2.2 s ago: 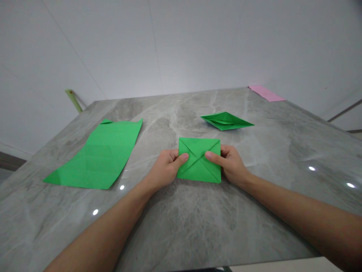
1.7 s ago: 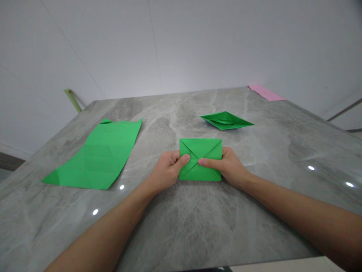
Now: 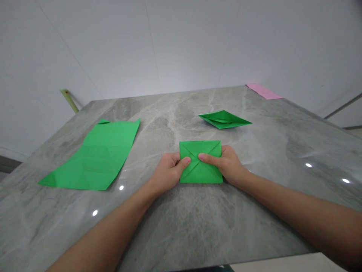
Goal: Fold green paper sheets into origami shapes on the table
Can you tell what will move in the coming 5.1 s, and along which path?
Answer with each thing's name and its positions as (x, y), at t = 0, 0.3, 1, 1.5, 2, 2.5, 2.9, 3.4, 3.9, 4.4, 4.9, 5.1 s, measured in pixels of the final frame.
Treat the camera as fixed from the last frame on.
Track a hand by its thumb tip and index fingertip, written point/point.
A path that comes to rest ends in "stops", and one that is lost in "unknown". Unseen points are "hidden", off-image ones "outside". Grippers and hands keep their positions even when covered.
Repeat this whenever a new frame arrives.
folded green origami paper: (201, 162) (200, 164) (196, 165) (197, 171) (198, 172) (203, 160) (207, 155) (190, 156) (191, 158) (196, 157) (190, 173) (189, 175)
left hand: (196, 160)/(193, 171) (202, 169)/(200, 166) (200, 166)/(198, 163) (201, 170)/(200, 161) (202, 171)/(200, 163) (203, 169)/(198, 173) (199, 170)/(198, 170) (183, 148)/(190, 150) (186, 153)/(186, 147) (188, 152)/(186, 159) (185, 150)/(182, 161) (182, 148)/(184, 149)
right hand: (198, 158)/(197, 156) (197, 161)/(197, 160) (201, 149)/(202, 158) (200, 154)/(211, 164) (206, 149)/(207, 162) (205, 146)/(210, 157) (209, 141)/(212, 150) (201, 164)/(190, 165) (202, 149)/(199, 141) (203, 150)/(201, 136) (206, 156)/(196, 140) (202, 167)/(189, 167)

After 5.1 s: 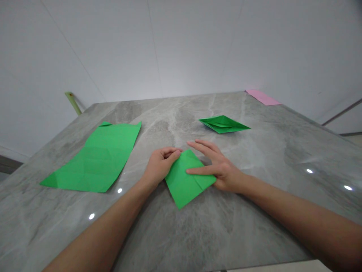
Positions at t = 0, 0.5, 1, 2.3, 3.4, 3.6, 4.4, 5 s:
folded green origami paper: (188, 178) (194, 160) (192, 158) (198, 154) (202, 153) (201, 154) stops
left hand: (182, 152)/(184, 152) (192, 178)/(197, 165) (184, 172)/(185, 166) (191, 162)/(187, 165) (189, 154)/(193, 149) (192, 158)/(189, 144) (191, 157)/(193, 149) (190, 157)/(194, 157)
right hand: (201, 170)/(188, 170) (204, 168)/(186, 163) (197, 168)/(189, 165) (201, 152)/(200, 160) (203, 151)/(209, 163) (203, 151)/(208, 163) (203, 152)/(206, 163) (202, 154)/(205, 165)

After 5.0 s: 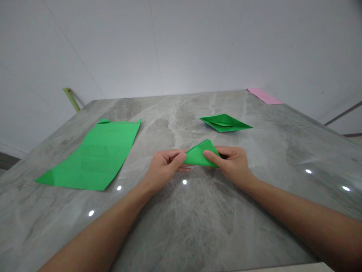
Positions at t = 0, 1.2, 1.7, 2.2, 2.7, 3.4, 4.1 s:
folded green origami paper: (201, 155) (202, 145) (207, 143) (212, 139) (204, 140) (200, 144) (200, 149)
left hand: (191, 156)/(195, 156) (194, 152)/(199, 167) (196, 156)/(197, 176) (198, 162)/(195, 178) (203, 164)/(197, 178) stops
right hand: (203, 153)/(206, 164) (190, 167)/(197, 176) (193, 165)/(203, 179) (199, 161)/(206, 175) (199, 160)/(208, 171) (201, 158)/(211, 168) (201, 158)/(213, 168)

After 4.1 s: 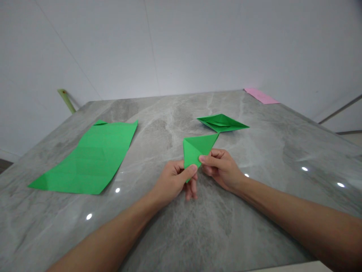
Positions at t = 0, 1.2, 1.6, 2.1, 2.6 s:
folded green origami paper: (197, 150) (189, 163) (190, 164) (184, 159) (186, 162)
left hand: (200, 166)/(197, 180) (198, 164)/(200, 172) (198, 166)/(199, 173) (190, 156)/(185, 146) (184, 149)/(178, 154)
right hand: (198, 159)/(210, 169) (196, 162)/(207, 171) (199, 155)/(210, 164) (197, 158)/(196, 151) (195, 161)/(201, 165)

